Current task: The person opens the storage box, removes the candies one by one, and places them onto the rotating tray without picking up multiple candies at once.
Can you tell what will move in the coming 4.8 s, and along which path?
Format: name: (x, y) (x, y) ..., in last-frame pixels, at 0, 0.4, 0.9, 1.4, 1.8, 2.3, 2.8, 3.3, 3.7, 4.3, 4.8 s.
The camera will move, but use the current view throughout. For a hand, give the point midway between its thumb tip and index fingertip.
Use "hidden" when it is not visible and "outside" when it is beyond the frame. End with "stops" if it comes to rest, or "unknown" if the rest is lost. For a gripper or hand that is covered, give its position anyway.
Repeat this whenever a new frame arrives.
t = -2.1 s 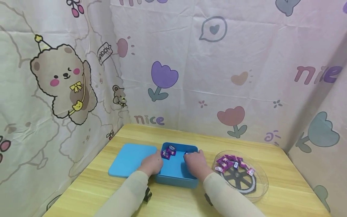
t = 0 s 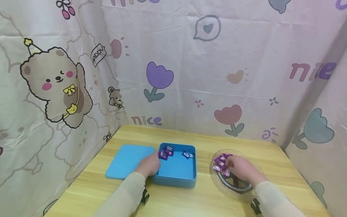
dark blue wrapped candy: (186, 155) (186, 155) (186, 155) hidden hidden hidden (181, 160) (180, 160) (182, 157) (208, 154) (232, 162)
right hand: (226, 170) (215, 165) (192, 160) (179, 159) (178, 159) (178, 160) (178, 162) (176, 164) (176, 158) (203, 154) (229, 163)

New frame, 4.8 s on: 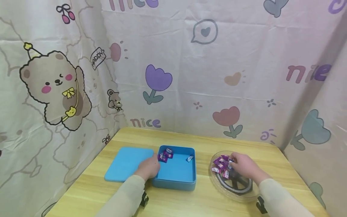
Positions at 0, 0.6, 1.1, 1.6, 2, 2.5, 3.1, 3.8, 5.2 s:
dark blue wrapped candy: (231, 164) (233, 173) stops
right hand: (228, 165) (232, 171) (232, 170) (223, 164) (210, 158) (191, 156) (181, 158) (182, 162) (177, 163)

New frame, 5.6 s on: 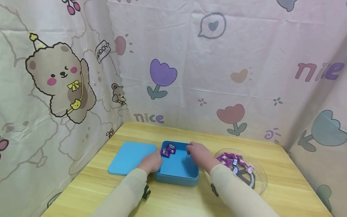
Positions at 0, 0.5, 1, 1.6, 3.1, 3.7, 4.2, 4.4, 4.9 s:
light blue wrapped candy: hidden hidden (235, 162) (238, 164) (242, 171) stops
right hand: (187, 156) (212, 155) (236, 164) (236, 168) (172, 156) (159, 159) (162, 161) (166, 163) (174, 166)

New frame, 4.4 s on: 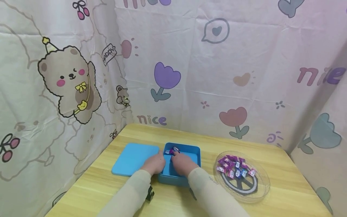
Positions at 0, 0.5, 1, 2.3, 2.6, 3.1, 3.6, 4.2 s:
purple wrapped candy: hidden hidden (185, 166) (223, 172) (223, 173) hidden hidden hidden
right hand: (169, 165) (177, 168) (181, 170) (221, 178) (220, 178) (210, 168) (190, 160) (177, 171)

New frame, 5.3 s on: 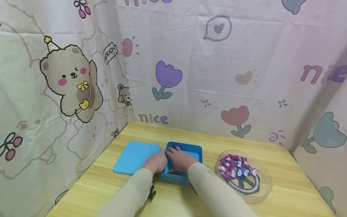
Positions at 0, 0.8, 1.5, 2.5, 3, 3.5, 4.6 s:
dark wrapped candy with white label: hidden (173, 162) (181, 166) (196, 157) (229, 166) (237, 176) hidden
right hand: (163, 163) (168, 165) (177, 170) (191, 161) (226, 169) (235, 179) (195, 161)

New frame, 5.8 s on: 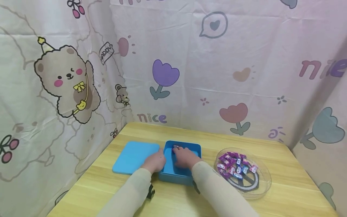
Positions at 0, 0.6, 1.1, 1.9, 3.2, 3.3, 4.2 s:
purple wrapped candy: (176, 150) (178, 155) (180, 159) (184, 162) (251, 172) (250, 172) hidden
right hand: (169, 157) (173, 161) (177, 164) (182, 166) (250, 176) (250, 176) (225, 164)

